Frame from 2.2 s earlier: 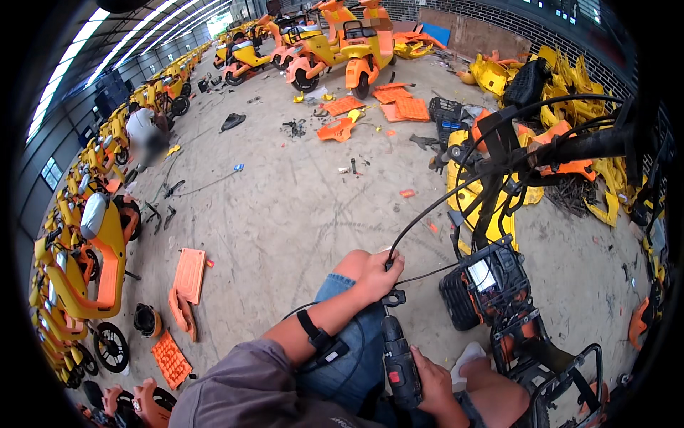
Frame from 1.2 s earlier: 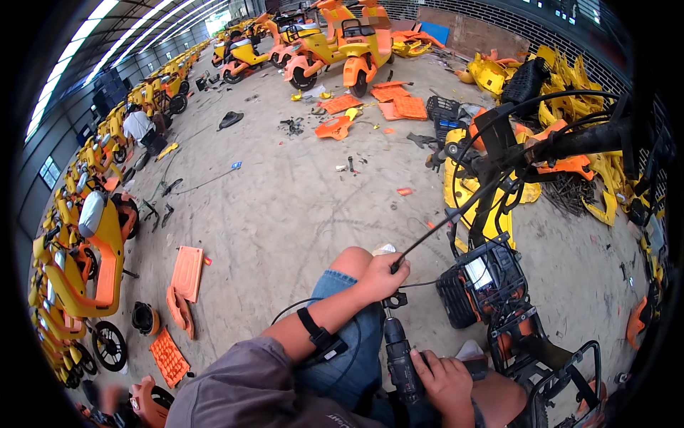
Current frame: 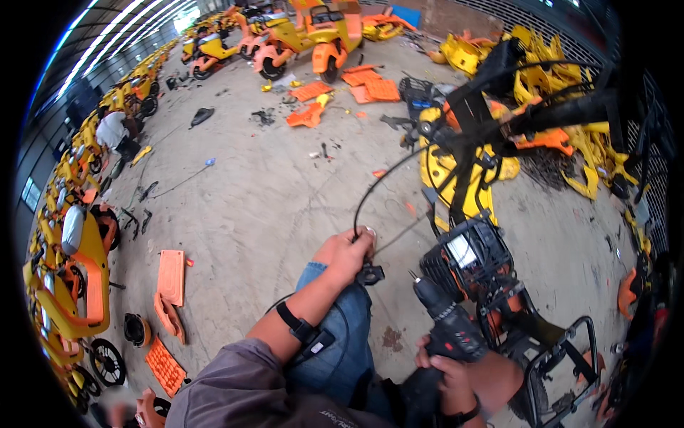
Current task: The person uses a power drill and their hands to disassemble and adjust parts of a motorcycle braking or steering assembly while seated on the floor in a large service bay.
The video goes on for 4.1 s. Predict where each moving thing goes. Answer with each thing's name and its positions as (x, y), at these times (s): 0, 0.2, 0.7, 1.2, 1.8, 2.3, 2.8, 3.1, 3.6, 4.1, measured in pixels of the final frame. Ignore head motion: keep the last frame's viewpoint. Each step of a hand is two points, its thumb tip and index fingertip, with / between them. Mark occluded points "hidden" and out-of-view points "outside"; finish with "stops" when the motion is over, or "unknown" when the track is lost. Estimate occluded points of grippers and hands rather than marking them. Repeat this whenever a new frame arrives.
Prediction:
black cordless power drill: (453, 326) (430, 333) (428, 330) (424, 327) (412, 336) (407, 335) (409, 336) (405, 336) (406, 346) (579, 332)
left hand: (371, 231)/(370, 246) (367, 231)/(368, 243) (359, 225)/(361, 239) (369, 229)/(369, 243) (376, 239)/(372, 252) (374, 234)/(372, 249) (374, 232)/(373, 247) (373, 230)/(371, 246) (380, 240)/(377, 249) (379, 233)/(372, 248)
right hand: (433, 360)/(426, 338) (410, 363)/(413, 332) (410, 359)/(411, 331) (409, 353)/(413, 327) (418, 353)/(427, 322) (400, 356)/(414, 322) (405, 358)/(417, 324) (401, 358)/(413, 322) (435, 354)/(422, 331) (536, 342)/(576, 304)

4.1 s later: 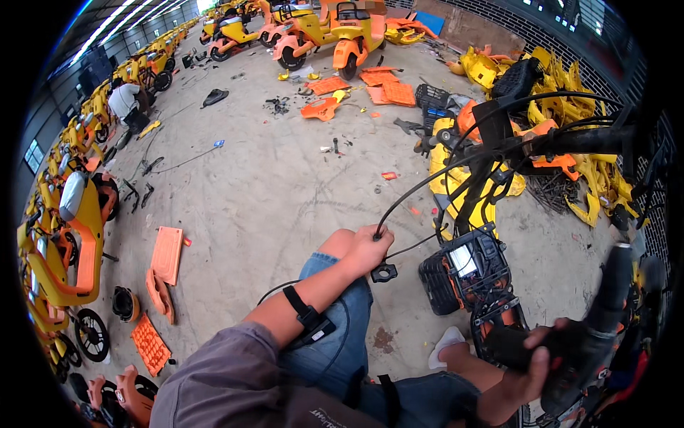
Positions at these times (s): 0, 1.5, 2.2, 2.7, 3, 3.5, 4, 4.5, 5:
black cordless power drill: (579, 345) (466, 321) (479, 323) (479, 325) (469, 326) (433, 325) (422, 323) (418, 326) (416, 332)
black brake lever assembly with cable: (383, 269) (377, 272) (373, 261) (375, 235) (375, 242) (377, 250) (378, 253) (382, 255) (384, 264)
left hand: (393, 231)/(385, 245) (382, 228)/(378, 246) (376, 221)/(374, 235) (374, 194)/(372, 209) (376, 202)/(374, 216) (377, 210)/(374, 226) (378, 212)/(376, 227) (385, 215)/(380, 230) (393, 226)/(386, 242)
right hand: (539, 350)/(578, 319) (446, 338)/(456, 316) (456, 345)/(462, 318) (454, 347)/(461, 320) (443, 346)/(455, 321) (414, 347)/(418, 333) (405, 345)/(412, 334) (406, 346)/(418, 323) (420, 349)/(434, 320)

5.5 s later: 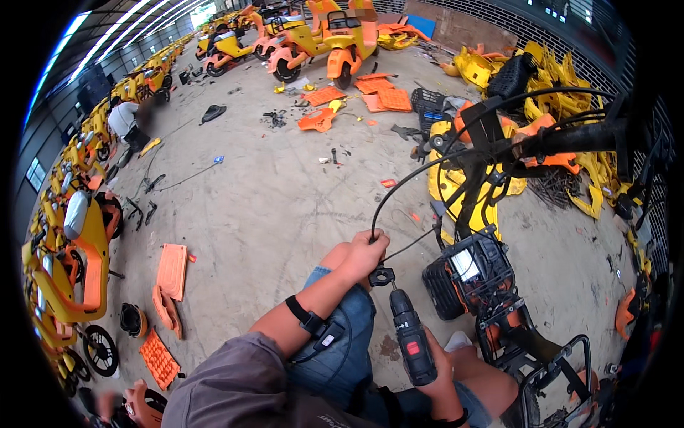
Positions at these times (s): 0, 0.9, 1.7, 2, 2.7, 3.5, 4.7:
black cordless power drill: (413, 340) (416, 342) (417, 342) (427, 333) (475, 319) (467, 319) (430, 332)
black brake lever assembly with cable: (381, 273) (385, 277) (383, 276) (384, 273) (402, 271) (402, 269) (380, 276)
right hand: (407, 360)/(422, 327) (416, 359)/(431, 327) (403, 363)/(409, 344) (404, 363)/(407, 345) (459, 347)/(467, 315) (456, 343)/(463, 323) (415, 360)/(421, 337)

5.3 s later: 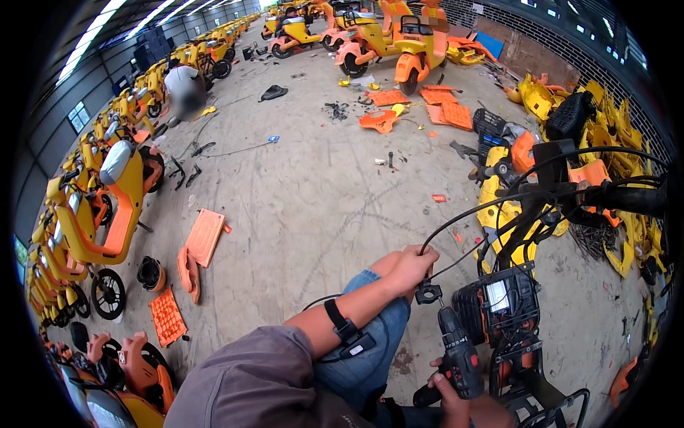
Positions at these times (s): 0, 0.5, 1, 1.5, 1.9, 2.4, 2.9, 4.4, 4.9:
black cordless power drill: (460, 355) (445, 362) (450, 361) (426, 366) (421, 368) (432, 368) (442, 372) (446, 356) (429, 363)
black brake lever assembly with cable: (427, 290) (423, 289) (420, 290) (415, 292) (417, 298) (419, 293) (418, 279) (424, 284) (423, 289)
left hand: (437, 252)/(430, 267) (436, 252)/(430, 266) (433, 250)/(427, 265) (434, 252)/(424, 267) (442, 261)/(431, 276) (439, 254)/(432, 269) (426, 237)/(420, 252) (426, 240)/(422, 258) (429, 245)/(424, 264)
right hand: (436, 378)/(447, 358) (421, 382)/(427, 362) (425, 380)/(430, 361) (415, 389)/(438, 352) (443, 383)/(442, 357) (455, 384)/(453, 364) (459, 383)/(465, 360) (429, 379)/(445, 357) (427, 380)/(448, 352)

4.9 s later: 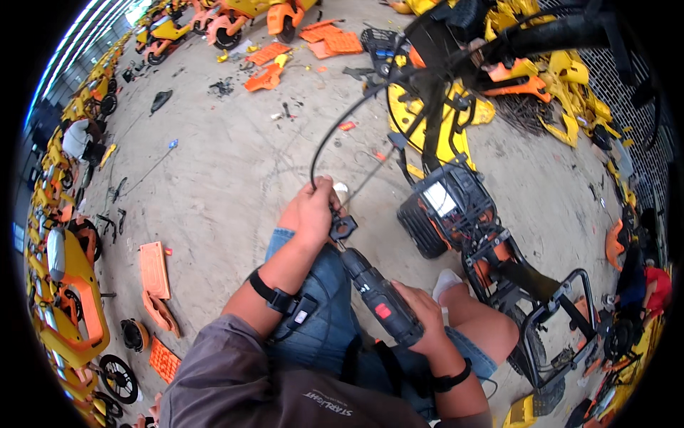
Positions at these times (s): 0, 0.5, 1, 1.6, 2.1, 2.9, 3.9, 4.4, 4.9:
black cordless power drill: (382, 300) (380, 301) (418, 299) (356, 375) (513, 365) (417, 276) (379, 295) (390, 285) (385, 291)
black brake lever assembly with cable: (341, 225) (345, 226) (337, 216) (331, 220) (333, 221) (324, 205) (332, 216) stops
left hand: (328, 176)/(331, 198) (336, 179)/(341, 198) (328, 171)/(329, 191) (323, 176)/(325, 195) (325, 176)/(330, 194) (309, 163)/(311, 181) (313, 170)/(317, 189) stops
right hand: (390, 317)/(396, 281) (385, 323)/(393, 279) (418, 322)/(430, 284) (378, 382)/(354, 362) (532, 379)/(520, 395) (410, 306)/(416, 280) (380, 316)/(388, 275) (378, 308)/(378, 285) (374, 309)/(382, 280)

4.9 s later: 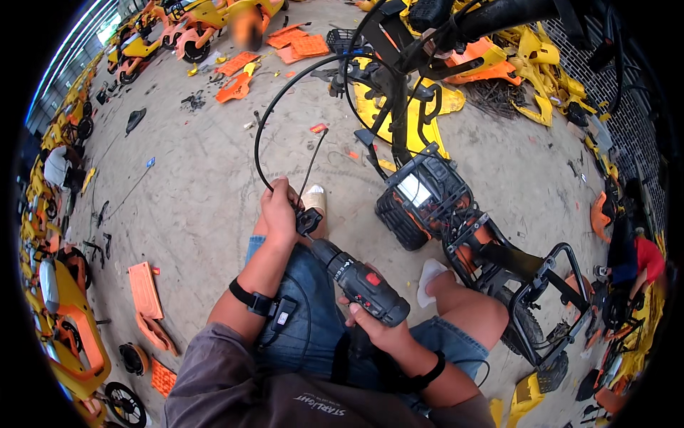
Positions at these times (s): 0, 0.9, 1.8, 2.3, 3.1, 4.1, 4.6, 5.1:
black cordless power drill: (364, 286) (360, 287) (368, 283) (370, 282) (370, 288) (375, 280) (380, 281) (383, 282)
black brake lever assembly with cable: (307, 218) (308, 218) (317, 219) (318, 217) (316, 224) (314, 220) (318, 221) (322, 223)
left hand: (282, 176)/(289, 195) (287, 175)/(292, 193) (297, 177)/(303, 189) (296, 175)/(306, 187) (299, 180)/(301, 197) (288, 179)/(297, 196) (291, 183)/(301, 199) (297, 184)/(306, 198)
right hand: (355, 304)/(360, 276) (354, 316)/(364, 267) (363, 315)/(372, 266) (364, 314)/(375, 266) (366, 323)/(374, 272) (370, 312)/(362, 288) (374, 314)/(365, 292) (384, 310)/(371, 303)

